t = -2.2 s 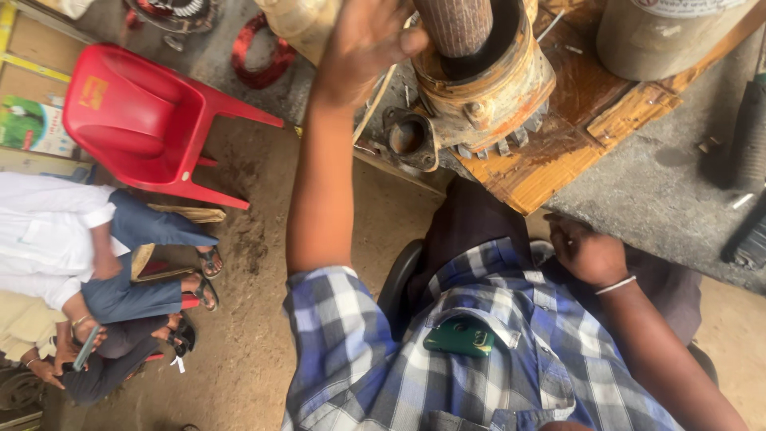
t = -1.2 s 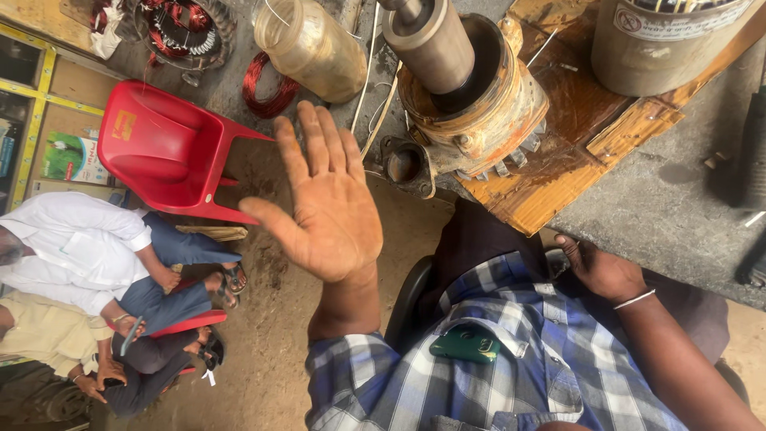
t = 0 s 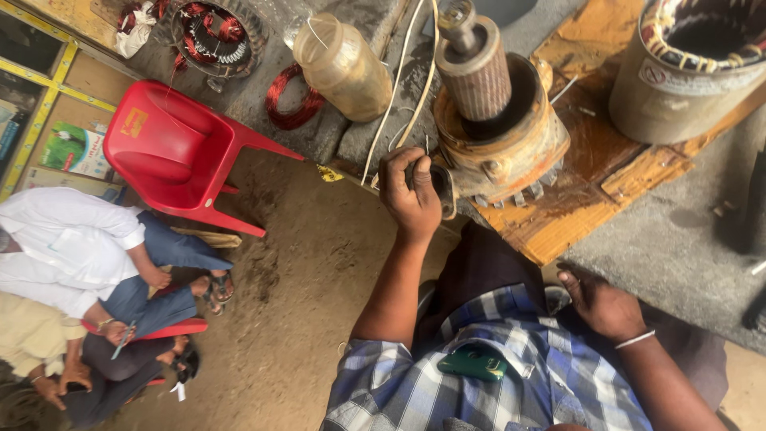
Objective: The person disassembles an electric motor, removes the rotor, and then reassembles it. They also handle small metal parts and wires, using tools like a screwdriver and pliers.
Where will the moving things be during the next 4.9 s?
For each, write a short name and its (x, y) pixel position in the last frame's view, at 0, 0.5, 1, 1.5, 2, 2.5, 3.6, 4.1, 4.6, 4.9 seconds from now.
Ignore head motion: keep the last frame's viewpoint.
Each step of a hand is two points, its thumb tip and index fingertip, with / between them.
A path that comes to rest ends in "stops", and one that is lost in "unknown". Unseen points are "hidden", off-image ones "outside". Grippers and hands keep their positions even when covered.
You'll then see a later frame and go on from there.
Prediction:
left hand: (429, 158)/(421, 154) (449, 158)/(420, 130) (479, 165)/(415, 122) (475, 173)/(403, 122) (471, 171)/(414, 121) (485, 169)/(434, 113) (475, 158)/(455, 115) (369, 99)/(390, 42) outside (479, 194)/(546, 131)
right hand: (556, 273)/(560, 262) (562, 256)/(573, 254) (581, 244)/(574, 241) (564, 251)/(556, 262) (554, 253)/(546, 269) (546, 243)/(543, 239) (551, 236)/(547, 243) (535, 240)/(534, 241) (539, 226)/(529, 240) (538, 230)/(533, 241)

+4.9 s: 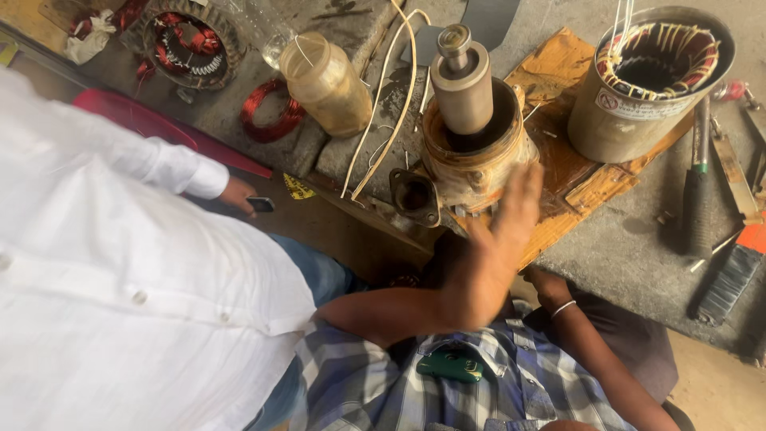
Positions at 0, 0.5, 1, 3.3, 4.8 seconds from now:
bunch of metal strips with threaded ends: (740, 156) (740, 156) (740, 156) (740, 156) outside
left hand: (466, 199)/(521, 146) (435, 190)/(473, 132) unknown
right hand: (507, 244)/(501, 254) (507, 248)/(501, 252) (509, 248)/(499, 248) (703, 346)/(714, 344) outside

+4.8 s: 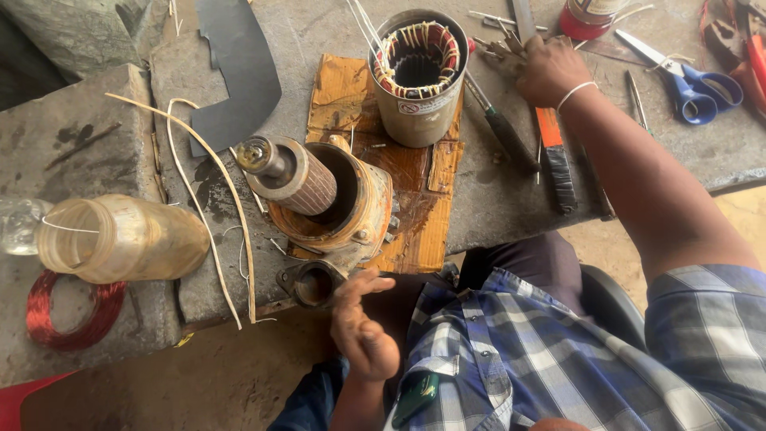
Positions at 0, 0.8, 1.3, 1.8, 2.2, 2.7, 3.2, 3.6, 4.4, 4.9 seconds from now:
bunch of metal strips with threaded ends: (515, 50) (505, 161) (516, 184) (512, 177) (521, 177) (528, 179) stops
left hand: (370, 326)/(362, 278) (465, 250)/(461, 233) (490, 199)/(446, 159) (483, 194)/(474, 167) (478, 204)/(472, 176) (480, 232)/(475, 208) (488, 237)/(482, 211) (446, 212)/(453, 189) (468, 209)/(477, 182) (480, 227)/(482, 215)
right hand: (521, 73)/(531, 43) (525, 174)/(522, 159) (532, 187)/(533, 170) (531, 187)/(526, 168) (530, 185)/(526, 164) (502, 231)/(493, 216) (505, 235)/(502, 223) (499, 237)/(504, 229) (498, 208)/(509, 202) (498, 231)/(499, 223)

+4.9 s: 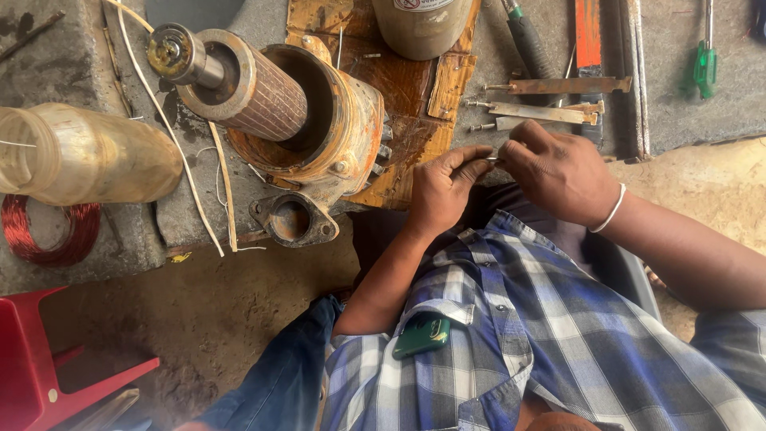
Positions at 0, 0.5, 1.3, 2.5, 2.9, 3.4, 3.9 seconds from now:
bunch of metal strips with threaded ends: (545, 108) (539, 121) (536, 126) (551, 116) (532, 100) (537, 125) (496, 176)
handful of small metal nuts: hidden hidden (457, 137) hidden (440, 149) (442, 139) (464, 132)
left hand: (484, 162)/(488, 148) (426, 134)/(448, 122) (394, 121)/(458, 94) (461, 139)/(472, 131) (419, 126)/(447, 117) (403, 118)/(447, 109) (399, 116)/(466, 84)
right hand: (504, 168)/(506, 158) (519, 128)/(519, 126) (510, 153)/(495, 159) (547, 121)/(547, 121) (516, 117)/(529, 101) (515, 142)/(537, 136) (500, 175)/(522, 170)

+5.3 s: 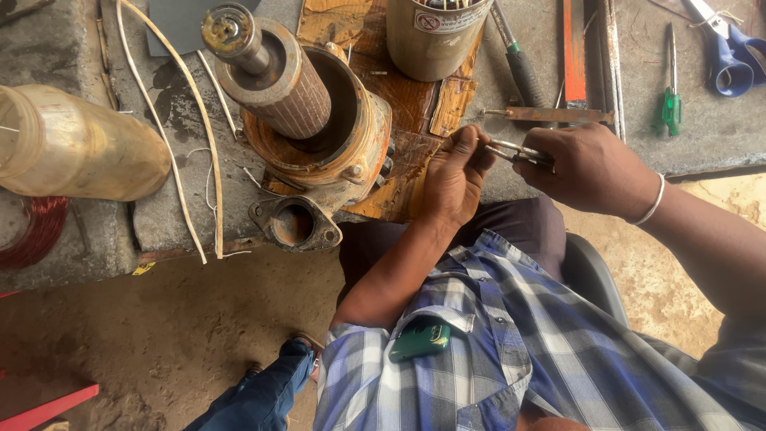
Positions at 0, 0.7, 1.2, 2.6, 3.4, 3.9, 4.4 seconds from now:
bunch of metal strips with threaded ends: (533, 154) (542, 121) (512, 176) (521, 146) (663, 120) (738, 106) hidden
handful of small metal nuts: hidden (445, 157) (465, 145) (454, 161) (429, 189) stops
left hand: (464, 135)/(475, 133) (422, 136)/(450, 129) (406, 126)/(470, 105) (411, 129)/(459, 114) (405, 147)/(432, 148) (401, 149)/(431, 153) (404, 151)/(434, 155)
right hand: (520, 168)/(539, 162) (516, 122)/(519, 111) (506, 195)/(521, 196) (521, 160)/(529, 153) (695, 75)/(690, 76) (699, 67)/(699, 77) (662, 82)/(669, 68)

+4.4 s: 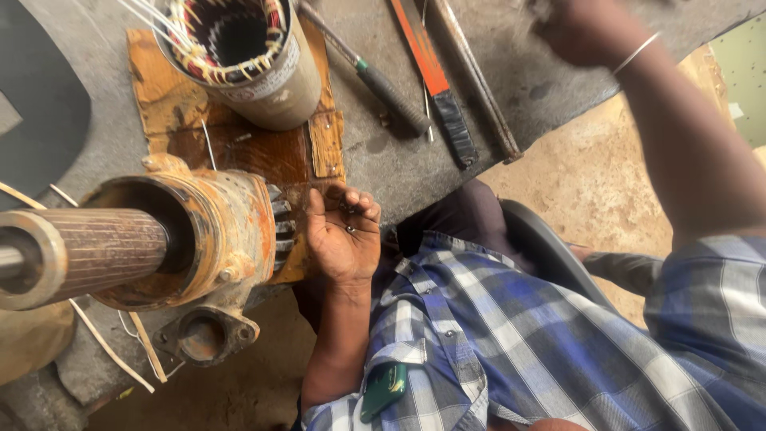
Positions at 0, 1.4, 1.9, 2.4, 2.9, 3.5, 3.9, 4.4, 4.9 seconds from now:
steel motor stator with windings: (245, 60) (245, 60) (245, 60) (245, 60) (245, 60) (245, 60) (245, 60) (249, 48) (319, 118)
handful of small metal nuts: (351, 225) hidden hidden (524, 46) (517, 54) stops
hammer with black and green grip: (381, 87) (381, 87) (381, 87) (381, 87) (381, 87) (398, 11) (394, 24) outside outside
left hand: (311, 194)/(339, 188) (516, 149)/(545, 142) (447, 217)/(451, 197) (397, 233)/(398, 225) (388, 234)/(384, 219) (387, 219)/(385, 201) (278, 149)/(245, 101) (184, 122)/(160, 50) (225, 176)/(265, 79)
right hand: (528, 29)/(530, 13) (505, 143)/(474, 128) (534, 14)/(522, 29) (522, 53)/(509, 43) (603, 36)/outside (406, 44)/(387, 10) outside outside outside/(295, 19)

